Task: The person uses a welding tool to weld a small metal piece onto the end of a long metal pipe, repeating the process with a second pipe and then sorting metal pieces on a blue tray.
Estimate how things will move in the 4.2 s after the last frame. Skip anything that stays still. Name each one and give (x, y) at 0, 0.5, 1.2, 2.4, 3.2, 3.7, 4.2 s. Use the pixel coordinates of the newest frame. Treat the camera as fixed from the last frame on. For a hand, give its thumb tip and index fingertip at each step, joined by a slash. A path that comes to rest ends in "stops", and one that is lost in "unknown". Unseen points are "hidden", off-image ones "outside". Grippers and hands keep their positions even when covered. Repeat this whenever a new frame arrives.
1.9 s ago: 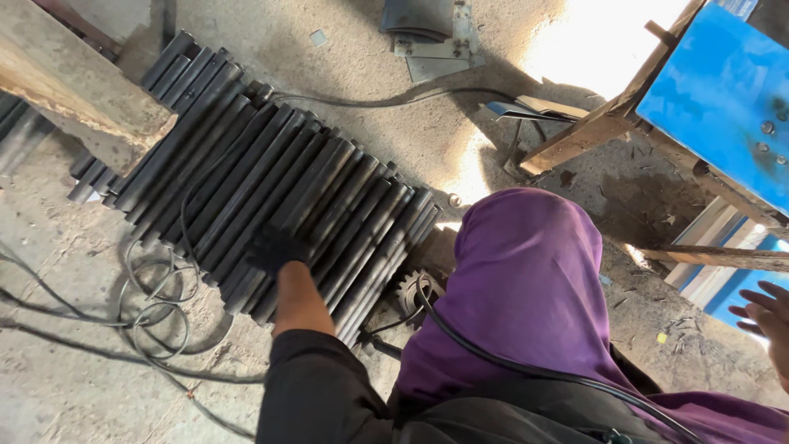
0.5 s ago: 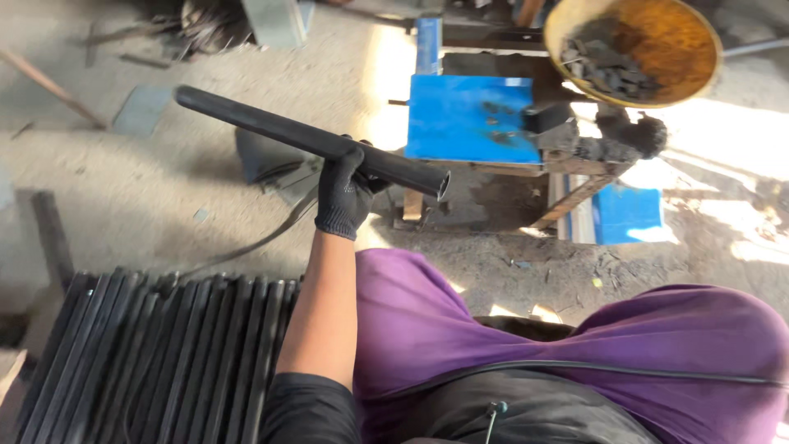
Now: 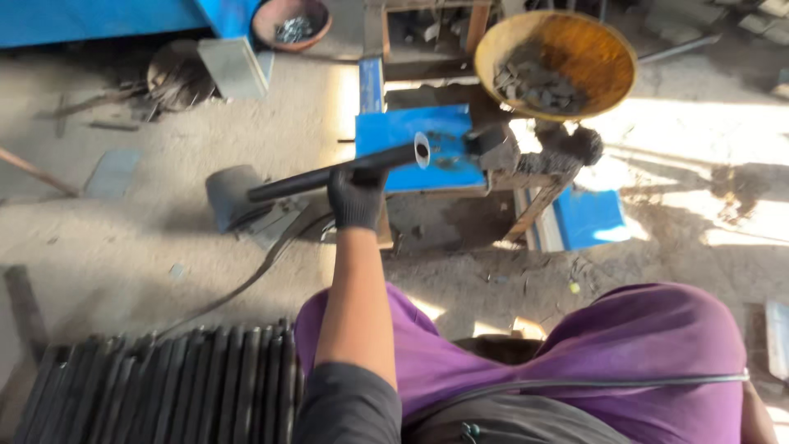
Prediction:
long metal pipe: (339, 174) (332, 145) (355, 117) (369, 71) (376, 72) stops
welding electrode holder with cable: hidden hidden (641, 152) (574, 122) stops
left hand: (340, 149)/(352, 147) (376, 142)/(361, 143) (425, 141)/(404, 123) (448, 102)/(427, 83) stops
right hand: (674, 334)/(669, 329) (685, 329)/(678, 333) (681, 153)/(634, 149) (546, 145)/(568, 120) stops

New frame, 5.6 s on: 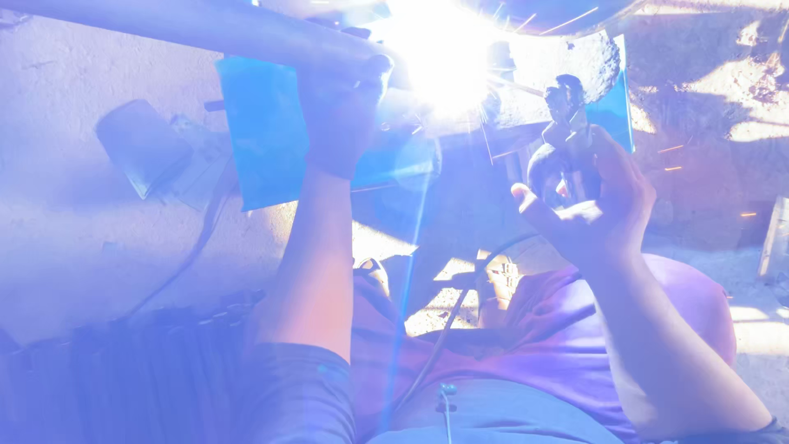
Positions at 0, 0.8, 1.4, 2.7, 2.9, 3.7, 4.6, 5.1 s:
long metal pipe: (240, 30) (245, 33) (247, 33) (251, 34) (251, 38) (250, 38) (328, 45) (337, 49)
welding electrode holder with cable: (570, 138) (574, 142) (567, 140) (568, 139) (579, 138) (562, 138) (606, 133) (496, 206)
left hand: (385, 67)/(341, 25) (386, 72)/(368, 55) (384, 66)/(349, 34) (385, 67)/(353, 31) (383, 67)/(348, 31) (383, 65)/(348, 36) (316, 40)/(252, 14) (317, 39)/(272, 18)
right hand: (518, 191)/(555, 154) (521, 179)/(565, 140) (515, 191)/(556, 144) (519, 188)/(563, 147) (526, 189)/(567, 143) (514, 188)/(571, 132) (557, 171)/(604, 123) (475, 236)/(491, 184)

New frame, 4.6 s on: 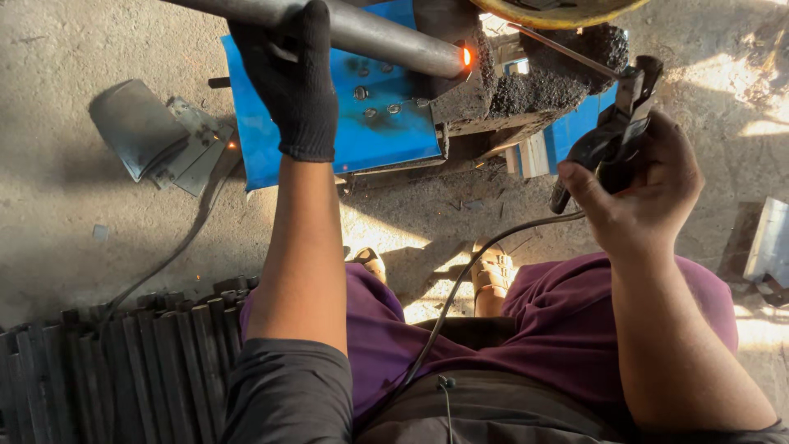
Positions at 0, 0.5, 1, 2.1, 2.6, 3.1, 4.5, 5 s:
long metal pipe: (339, 25) (348, 29) (351, 26) (358, 30) (357, 31) (356, 33) hidden (315, 36)
blue sheet-metal tray: (339, 96) (339, 96) (339, 96) (339, 96) (339, 96) (339, 96) (339, 96) (205, 85)
welding electrode holder with cable: (620, 126) (503, 197) (474, 185) (464, 190) (480, 183) (474, 194) (573, 129) (569, 135)
left hand: (327, 19)/outside (328, 16)/outside (334, 10)/outside (330, 10)/(304, 9) unknown
right hand: (569, 162)/(617, 116) (480, 227)/(500, 174) (463, 217)/(473, 165) (457, 221)/(465, 172) (468, 217)/(481, 162) (465, 210)/(478, 170) (537, 152)/(568, 118) (536, 157)/(564, 123)

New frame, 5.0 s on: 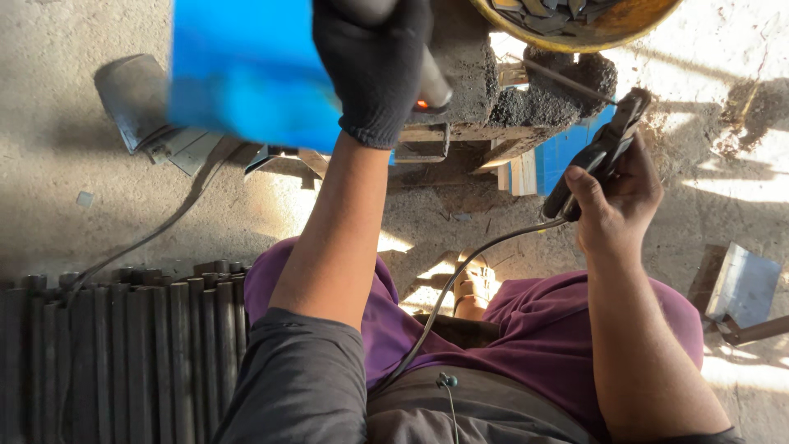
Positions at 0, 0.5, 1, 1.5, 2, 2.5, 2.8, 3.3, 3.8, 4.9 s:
long metal pipe: (388, 31) (387, 27) (258, 55) (254, 40) (258, 38) (254, 35) (255, 36) (255, 34) (271, 19) (384, 158)
blue sheet-metal tray: (271, 64) (497, 23) (516, 45) (508, 42) (509, 45) (508, 45) (501, 45) (501, 45) (524, 38) outside
welding electrode holder with cable: (604, 150) (542, 170) (516, 158) (514, 164) (512, 167) (510, 167) (506, 170) (506, 171) (726, 139) hidden
left hand: outside (445, 42)/(429, 21) (406, 88)/(386, 65) (400, 81)/(378, 54) (400, 79)/(378, 51) (400, 75)/(375, 49) (397, 66)/(373, 49) (402, 64)/(378, 48) (420, 90)/(403, 60) (484, 183)/(451, 151)
right hand: (573, 167)/(598, 140) (512, 189)/(551, 143) (482, 184)/(522, 140) (482, 186)/(523, 143) (480, 189)/(519, 145) (477, 191)/(517, 146) (473, 194)/(512, 152) (472, 193)/(507, 151) (781, 154)/(743, 122) (643, 311)/(666, 289)

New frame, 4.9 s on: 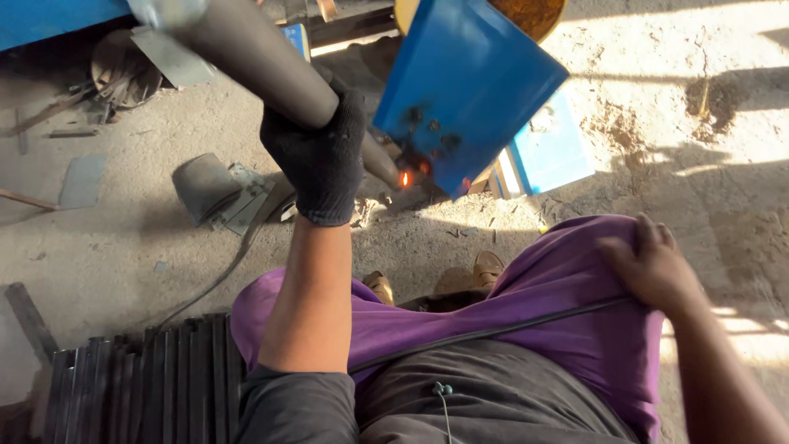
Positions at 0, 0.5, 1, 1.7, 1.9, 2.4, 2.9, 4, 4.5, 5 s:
long metal pipe: (286, 86) (440, 152) (423, 219) (427, 225) (426, 221) (427, 204) (438, 238) (441, 224) (445, 224) (442, 219)
blue sheet-metal tray: (466, 89) (446, 209) (410, 198) (420, 202) (417, 199) (421, 200) (428, 232) (430, 214) stops
welding electrode holder with cable: hidden (680, 274) hidden hidden hidden hidden hidden hidden (696, 281) (685, 272)
left hand: (358, 98)/(327, 78) (431, 177)/(434, 157) (426, 231)/(434, 232) (425, 237)/(434, 240) (418, 234)/(434, 232) (453, 268)/(470, 246) (467, 309)/(477, 275) (471, 273)/(451, 269) (471, 275)/(446, 254) (471, 273)/(449, 260)
right hand: (617, 245)/(640, 225) (569, 276)/(587, 280) (592, 251)/(604, 251) (592, 243)/(602, 243) (592, 240)/(601, 241) (581, 236)/(594, 237) (592, 267)/(598, 259) (679, 301)/(673, 308) (683, 262)/(671, 266) (701, 251)/(684, 264)

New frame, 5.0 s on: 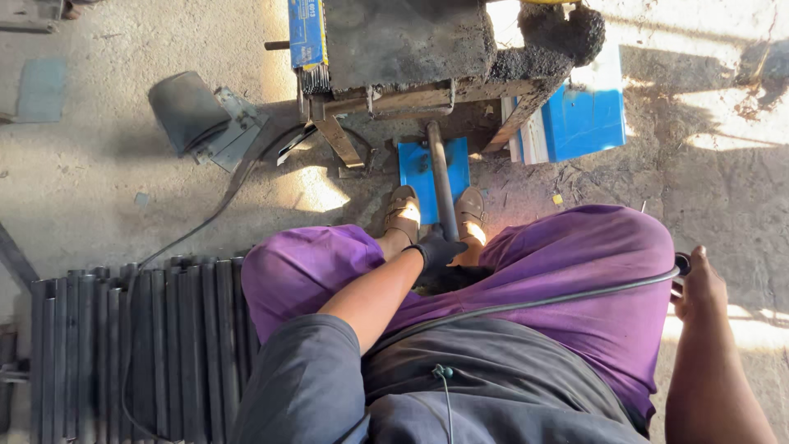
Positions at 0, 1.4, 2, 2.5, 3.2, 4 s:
long metal pipe: (443, 187) (447, 172) (447, 170) (445, 166) (444, 160) (444, 160)
blue sheet-metal tray: (434, 179) (437, 161) stops
welding electrode holder with cable: (682, 265) (689, 243) stops
left hand: (467, 246)/(445, 231) (471, 218)/(454, 193) (475, 261)/(488, 232) (472, 261)/(492, 230) (395, 160)/(355, 123) (425, 206)/(426, 153)
right hand: (702, 246)/(681, 257) (525, 187)/(531, 177) (527, 191)/(534, 180) (528, 191)/(535, 181) (530, 189)/(537, 178) (528, 186)/(535, 174)

